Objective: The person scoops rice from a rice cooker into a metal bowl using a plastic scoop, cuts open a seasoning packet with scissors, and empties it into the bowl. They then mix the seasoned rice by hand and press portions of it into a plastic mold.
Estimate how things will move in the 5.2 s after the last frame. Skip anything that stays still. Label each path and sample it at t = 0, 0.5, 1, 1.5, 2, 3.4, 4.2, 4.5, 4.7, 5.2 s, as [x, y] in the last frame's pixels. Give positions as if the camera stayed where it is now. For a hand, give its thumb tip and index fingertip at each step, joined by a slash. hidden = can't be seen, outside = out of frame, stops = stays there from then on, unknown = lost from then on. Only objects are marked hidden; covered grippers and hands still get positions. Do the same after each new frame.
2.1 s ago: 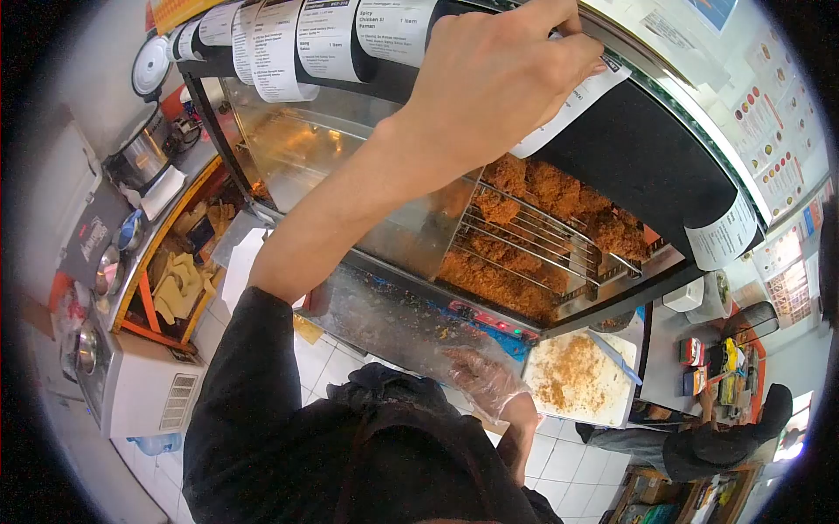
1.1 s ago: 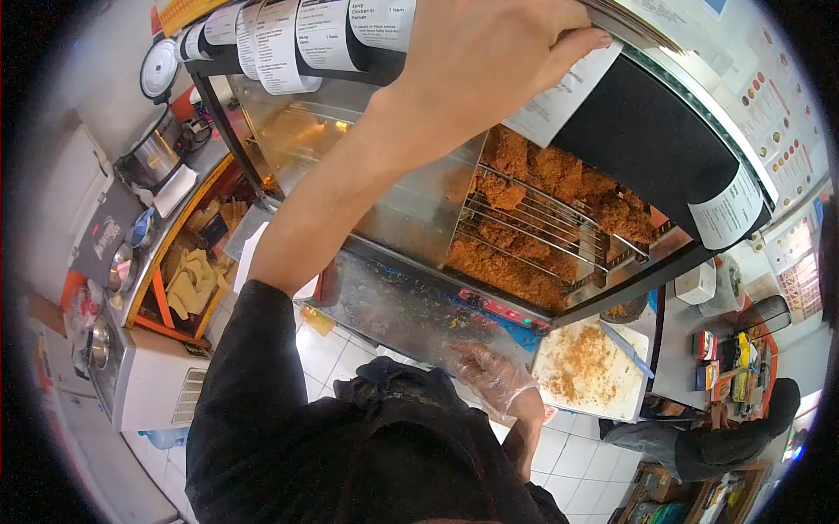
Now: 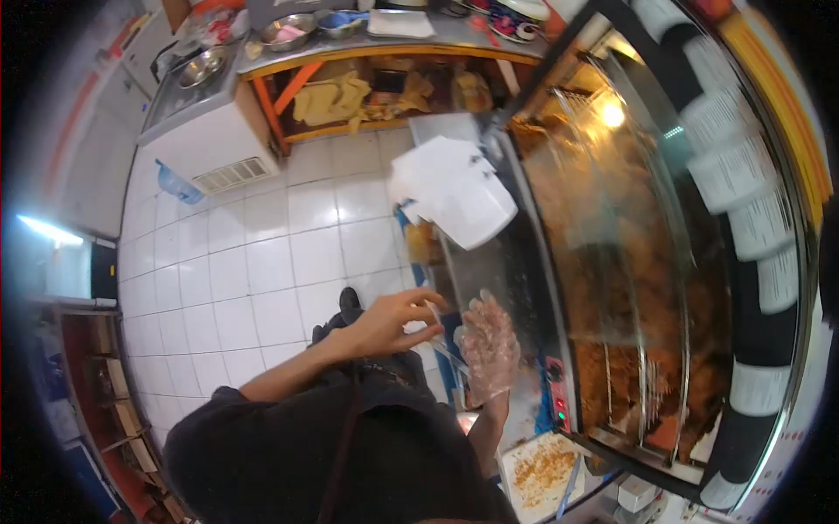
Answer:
pink plastic scoop: [288, 33] [288, 33] [288, 33] [283, 13] [241, 18] hidden hidden [228, 43] stops
left hand: [438, 336]/[435, 326] [296, 119]/[296, 114] [273, 42]/[264, 45] [248, 50]/[241, 63] [259, 44]/[254, 55] outside outside outside outside [279, 28]/[267, 40]
right hand: [465, 333]/[485, 300] [337, 125]/[351, 108] [297, 15]/[304, 10] [283, 7]/[283, 3] [258, 3]/[255, 5] outside outside outside outside outside

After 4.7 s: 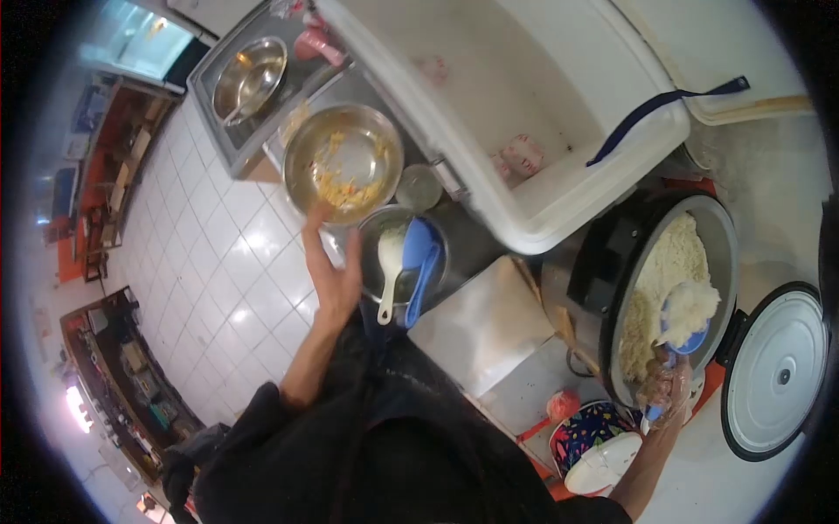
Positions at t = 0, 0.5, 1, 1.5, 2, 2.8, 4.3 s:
blue plastic rice scoop: [683, 330] [408, 206] [476, 238] [683, 313] [635, 318] [696, 348] [706, 308]
left hand: [352, 233]/[325, 207] [290, 186]/[277, 179] [285, 196]/[271, 184] [302, 211]/[281, 195] [309, 211]/[286, 196] [296, 209]/[278, 194] [296, 232]/[280, 211]
right hand: [676, 346]/[663, 361] [428, 219]/[393, 237] [490, 288]/[496, 273] [699, 319]/[702, 316] [653, 320]/[657, 319] [687, 366]/[670, 369] [726, 312]/[719, 325]

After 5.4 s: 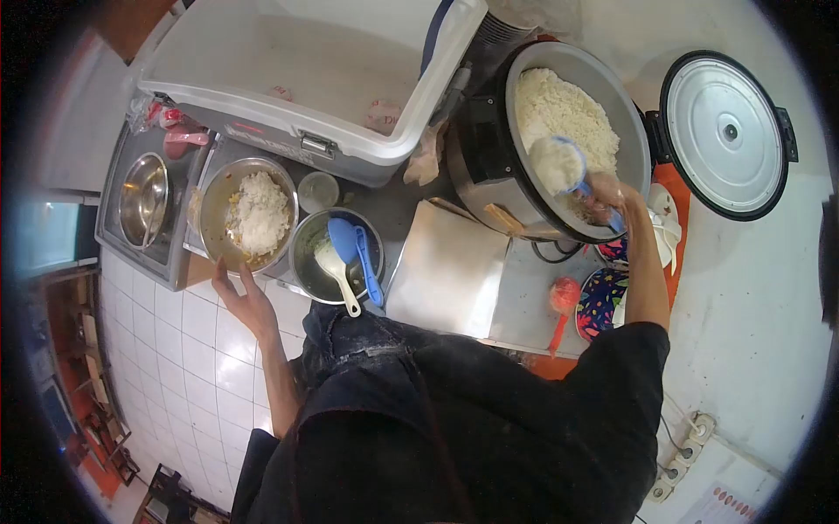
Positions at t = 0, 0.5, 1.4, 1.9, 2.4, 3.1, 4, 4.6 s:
blue plastic rice scoop: [560, 166] [607, 145] [237, 239] [283, 195] [591, 124] [544, 177] [250, 208] [580, 161]
left hand: [241, 265]/[220, 259] [223, 247]/[210, 238] [214, 267]/[197, 252] [222, 267]/[207, 257] [227, 274]/[210, 269] [225, 264]/[210, 262] [211, 269]/[196, 262] [209, 291]/[194, 286]
right hand: [574, 182]/[582, 197] [600, 173]/[585, 187] [237, 226]/[261, 223] [306, 184]/[313, 206] [606, 118]/[609, 136] [560, 177]/[573, 202] [262, 213]/[285, 204] [594, 160]/[615, 151]

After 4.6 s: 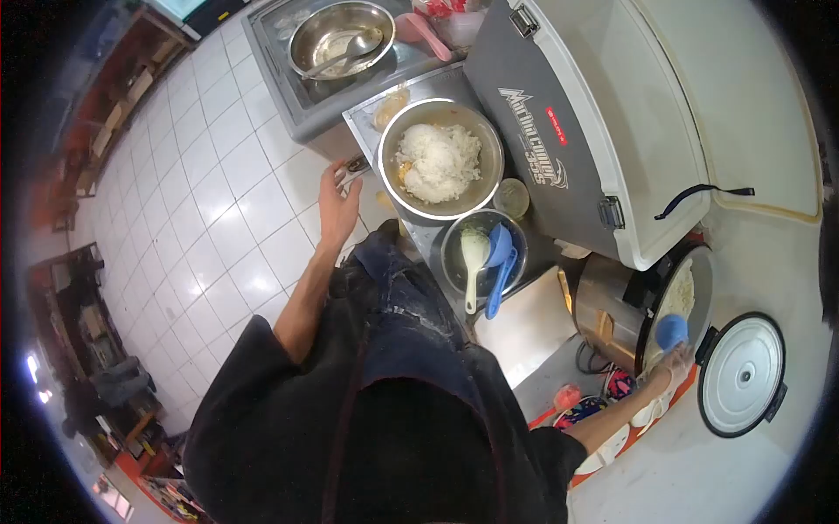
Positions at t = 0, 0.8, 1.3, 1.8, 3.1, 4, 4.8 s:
orange seasoning packet: hidden hidden hidden [133, 14] [133, 14] [138, 13] [107, 75]
left hand: [359, 181]/[342, 162] [383, 113]/[384, 108] [264, 163]/[273, 140] [142, 149]/[145, 136] [131, 18]/[129, 15] [140, 10]/[143, 9] [113, 71]/[115, 76]
right hand: [682, 339]/[691, 342] [439, 243]/[476, 251] [304, 214]/[333, 208] [205, 131]/[211, 113] [176, 35]/[184, 32] [135, 18]/[143, 14] [106, 87]/[110, 88]

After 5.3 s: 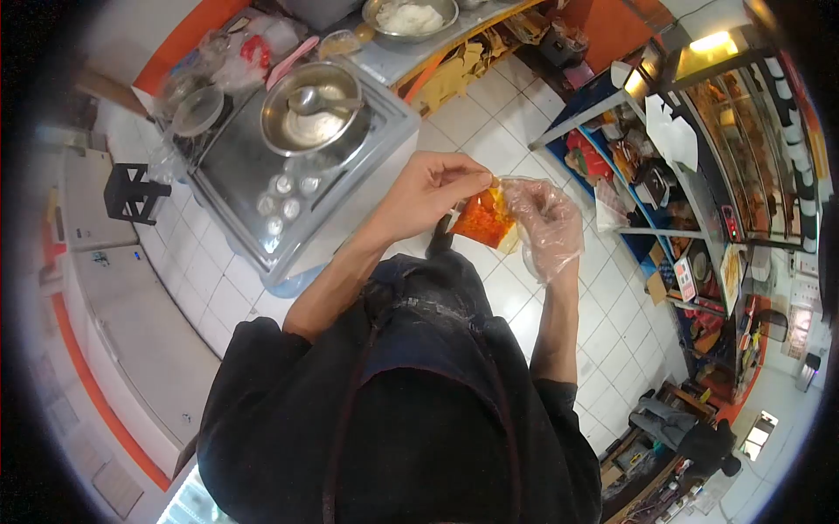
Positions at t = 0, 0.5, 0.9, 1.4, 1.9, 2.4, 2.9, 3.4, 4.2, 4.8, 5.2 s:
orange seasoning packet: [485, 216] [538, 18] outside outside [502, 3] [370, 222] [208, 367] [125, 365] [66, 224] [75, 119] [94, 57]
left hand: [485, 180]/[493, 183] [518, 7]/[521, 12] outside outside outside [359, 225]/[355, 221] [202, 377]/[205, 371] [121, 373]/[123, 369] [67, 222]/[69, 220] [74, 115]/[75, 115] [93, 56]/[95, 55]
right hand: [512, 194]/[509, 189] [548, 11]/[542, 15] outside outside outside/[501, 8] [374, 197]/[372, 198] [196, 341]/[206, 341] [121, 348]/[128, 345] [66, 219]/[69, 216] [79, 117]/[82, 115] [96, 56]/[99, 54]

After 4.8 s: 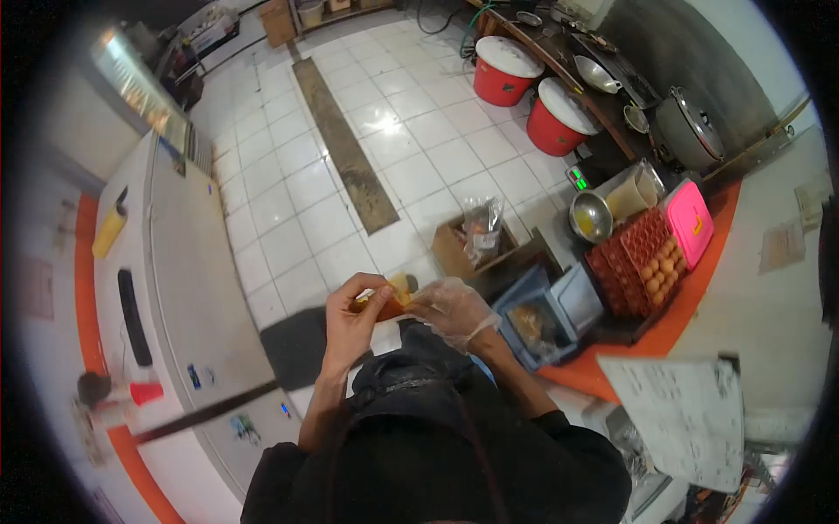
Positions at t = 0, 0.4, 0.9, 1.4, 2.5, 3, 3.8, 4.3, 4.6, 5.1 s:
orange seasoning packet: [388, 301] [424, 79] [454, 5] outside outside outside [555, 11] [565, 35] [567, 28] outside
scissors: hidden [564, 62] [564, 62] [564, 62] [549, 1] [547, 0] [549, 7] [565, 34] [550, 59] [565, 42]
left hand: [391, 290]/[391, 289] [422, 68]/[423, 71] [454, 1]/[454, 4] outside outside outside [561, 9]/[562, 15] [572, 34]/[571, 39] [569, 26]/[568, 30] outside
right hand: [411, 310]/[414, 302] [437, 81]/[439, 84] [482, 17]/[482, 20] [558, 51]/[565, 52] outside outside/[543, 1] [543, 2]/[543, 8] [561, 31]/[555, 35] [544, 52]/[545, 61] [558, 37]/[560, 41]

